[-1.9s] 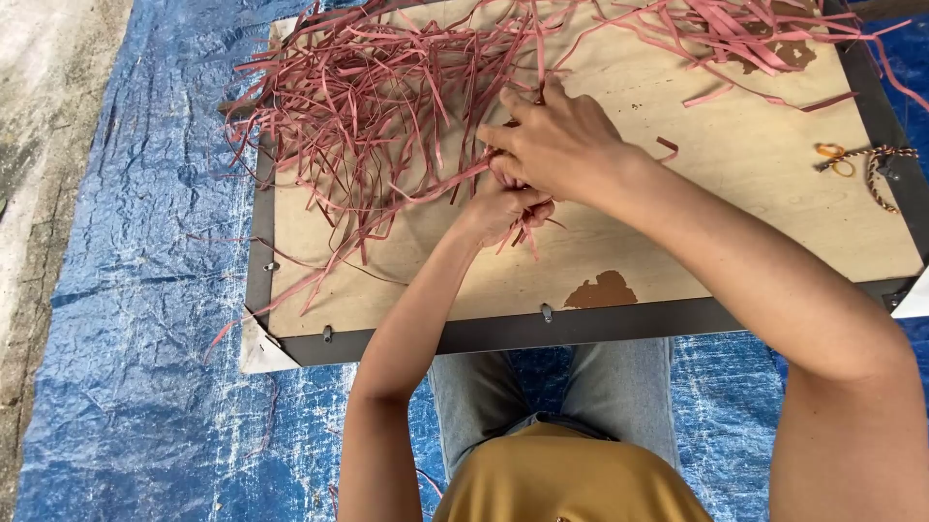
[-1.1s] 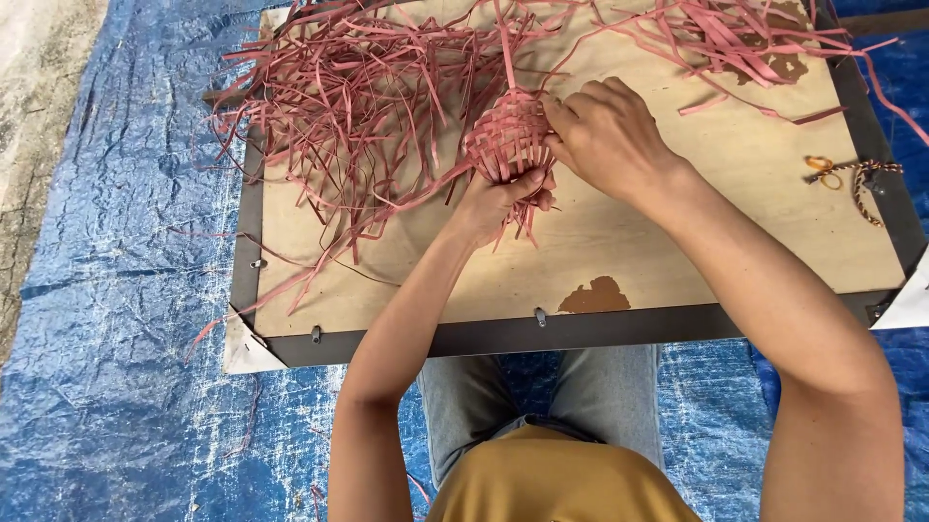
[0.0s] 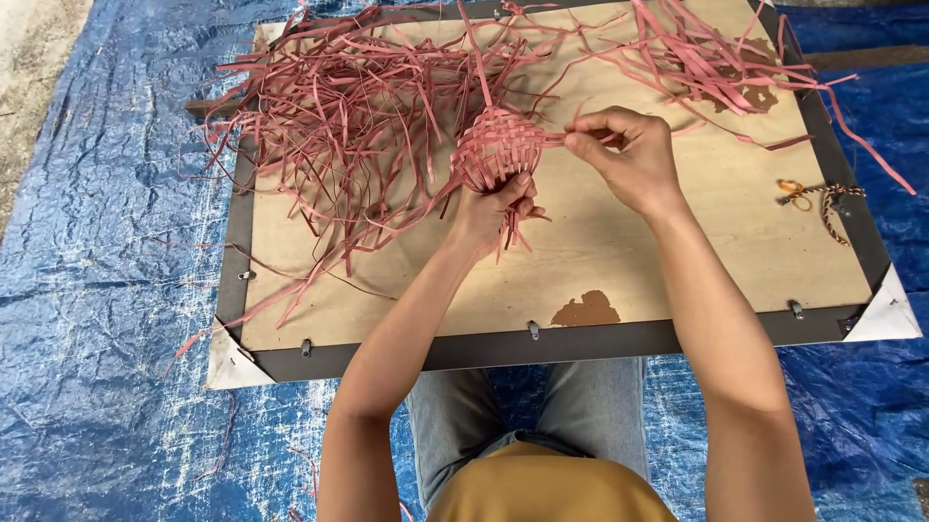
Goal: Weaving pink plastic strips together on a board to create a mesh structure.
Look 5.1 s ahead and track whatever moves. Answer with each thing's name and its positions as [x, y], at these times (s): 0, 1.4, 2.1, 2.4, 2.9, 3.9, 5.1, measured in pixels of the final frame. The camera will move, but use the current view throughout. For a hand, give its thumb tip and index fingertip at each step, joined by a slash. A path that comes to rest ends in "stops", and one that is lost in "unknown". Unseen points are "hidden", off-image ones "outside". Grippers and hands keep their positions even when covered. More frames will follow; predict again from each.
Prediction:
pink woven mesh piece: [499, 148] [531, 158] [529, 159] [526, 159] [521, 156] [545, 168] [550, 187]
left hand: [529, 167]/[533, 189] [552, 196]/[549, 205] [555, 190]/[554, 207] [551, 186]/[553, 209] [545, 181]/[551, 202] [550, 187]/[548, 201] [548, 184]/[556, 161]
right hand: [566, 142]/[573, 128] [604, 170]/[591, 168] [600, 161]/[595, 160] [593, 128]/[595, 156] [573, 137]/[573, 142] [593, 164]/[595, 170] [596, 170]/[634, 145]

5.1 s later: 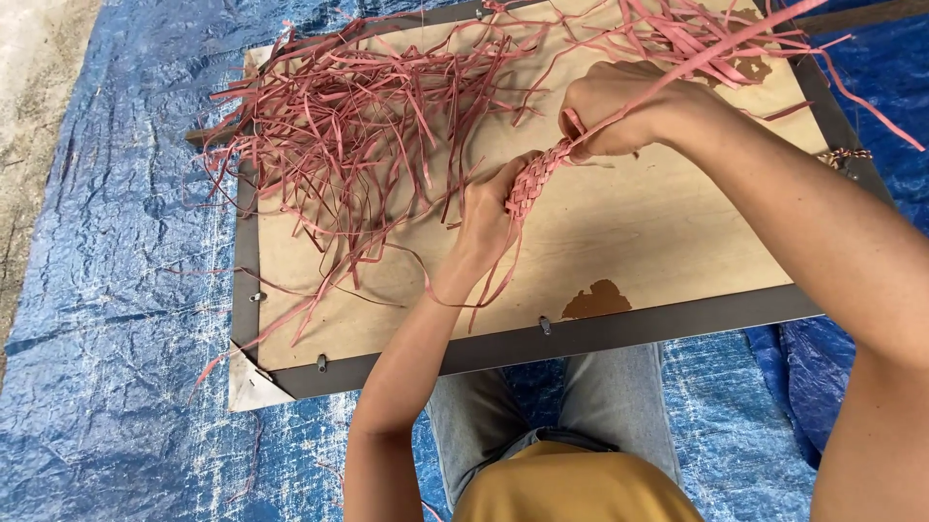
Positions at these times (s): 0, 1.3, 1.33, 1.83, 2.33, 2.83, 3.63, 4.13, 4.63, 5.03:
pink woven mesh piece: [533, 180] [507, 148] [507, 148] [524, 153] [517, 151] [504, 142] [487, 154] [488, 150] [480, 152] [479, 152]
left hand: [530, 177]/[536, 153] [528, 171]/[530, 191] [528, 171]/[531, 191] [526, 167]/[527, 188] [527, 167]/[532, 188] [470, 172]/[491, 170] [522, 151]/[509, 187] [547, 183]/[535, 182] [541, 182]/[525, 185] [532, 181]/[509, 187]
right hand: [575, 158]/[607, 131] [554, 133]/[560, 118] [555, 134]/[561, 121] [560, 142]/[562, 132] [557, 139]/[559, 125] [540, 147]/[548, 134] [533, 150]/[538, 137] [544, 148]/[551, 120] [539, 157]/[540, 134] [529, 154]/[537, 142]

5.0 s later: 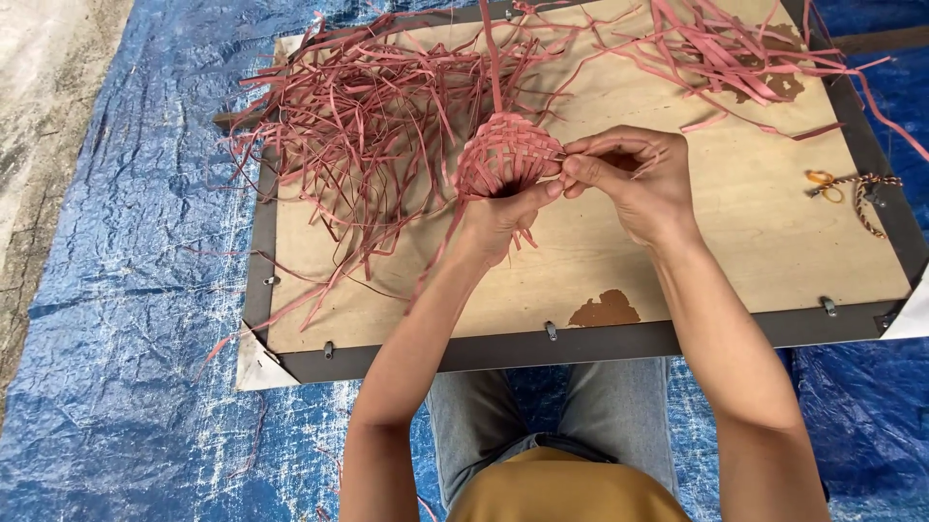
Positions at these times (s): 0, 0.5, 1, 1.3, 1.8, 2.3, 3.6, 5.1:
pink woven mesh piece: [508, 155] [493, 150] [489, 145] [495, 145] [492, 147] [496, 148] [495, 150] [505, 152]
left hand: [559, 187]/[535, 192] [544, 170]/[526, 188] [542, 167]/[519, 181] [545, 168]/[527, 178] [539, 176]/[526, 183] [545, 171]/[530, 178] [540, 167]/[526, 178] [545, 176]/[533, 185]
right hand: [559, 161]/[568, 149] [559, 144]/[549, 138] [556, 148]/[565, 134] [562, 145]/[569, 131] [562, 142]/[590, 113] [569, 147]/[554, 149] [563, 158]/[543, 160] [547, 164]/[551, 166]

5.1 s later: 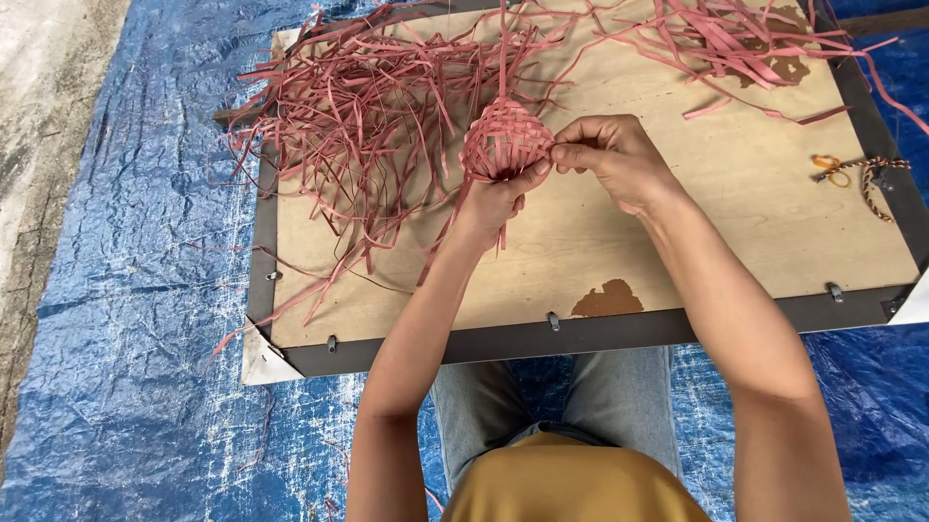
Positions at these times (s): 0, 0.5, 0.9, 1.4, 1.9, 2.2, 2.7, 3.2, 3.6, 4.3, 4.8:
pink woven mesh piece: [505, 141] [507, 143] [521, 145] [520, 144] [508, 143] [513, 144] [518, 134] [511, 153] [524, 160] [544, 150] [563, 130]
left hand: [546, 164]/[534, 173] [558, 159]/[542, 174] [552, 164]/[551, 159] [554, 168]/[552, 169] [565, 163]/[543, 184] [565, 170]/[558, 177] [558, 165]/[548, 178] [562, 176]/[554, 186] [568, 203]/[558, 209] [574, 188]/[578, 186] [530, 159]/[495, 139]
right hand: [547, 151]/[552, 153] [551, 156]/[555, 157] [568, 163]/[559, 166] [572, 164]/[562, 173] [552, 147]/[557, 164] [556, 149]/[561, 168] [580, 130]/[573, 136] [542, 167]/[543, 169] [529, 184]/[538, 186] [547, 171]/[562, 174] [563, 147]/[578, 152]

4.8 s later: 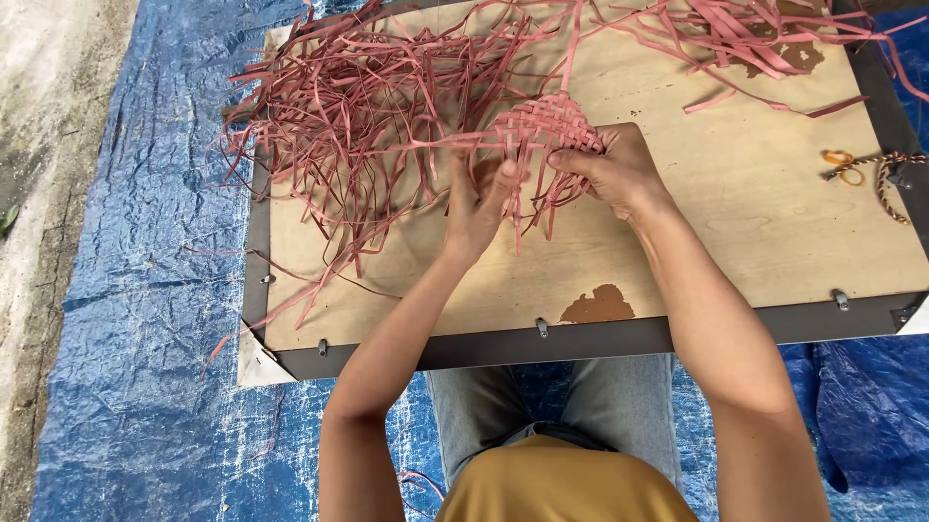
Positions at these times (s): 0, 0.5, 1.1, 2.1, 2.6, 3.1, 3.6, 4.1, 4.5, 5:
pink woven mesh piece: [544, 135] [535, 136] [536, 139] [524, 138] [519, 136] [519, 142] [523, 146] [518, 143] [519, 140] [513, 145]
left hand: [509, 166]/[476, 144] [489, 159]/[493, 153] [496, 156]/[489, 152] [479, 155]/[468, 118] [474, 146]/[445, 117] [477, 156]/[464, 114] [480, 171]/[475, 153] [474, 156]/[470, 143] [471, 153]/[458, 141] [466, 147]/[462, 138]
right hand: [544, 152]/[560, 158] [537, 154]/[554, 162] [533, 159]/[551, 168] [530, 156]/[547, 168] [528, 160]/[541, 173] [530, 161]/[536, 171] [533, 154]/[540, 166] [525, 157]/[543, 174] [521, 162]/[549, 178] [527, 166]/[544, 181]

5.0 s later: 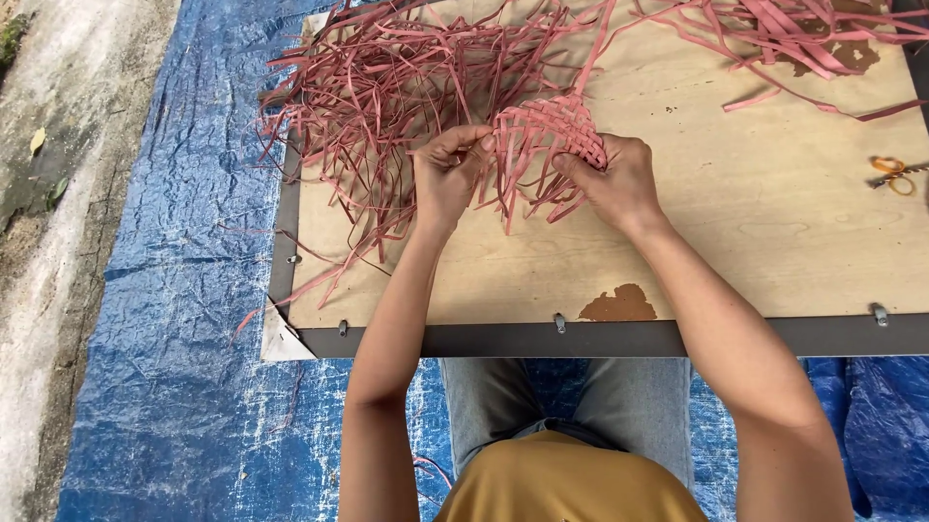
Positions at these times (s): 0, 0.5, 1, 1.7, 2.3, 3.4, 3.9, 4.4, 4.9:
pink woven mesh piece: [546, 136] [541, 136] [539, 142] [535, 144] [534, 145] [536, 145] [539, 143] [538, 148] [531, 154]
left hand: [497, 136]/[494, 127] [493, 131]/[479, 116] [494, 134]/[491, 137] [489, 134]/[487, 138] [488, 144]/[479, 139] [491, 148]/[484, 140] [497, 160]/[486, 136] [504, 154]/[487, 144] [481, 159]/[474, 158]

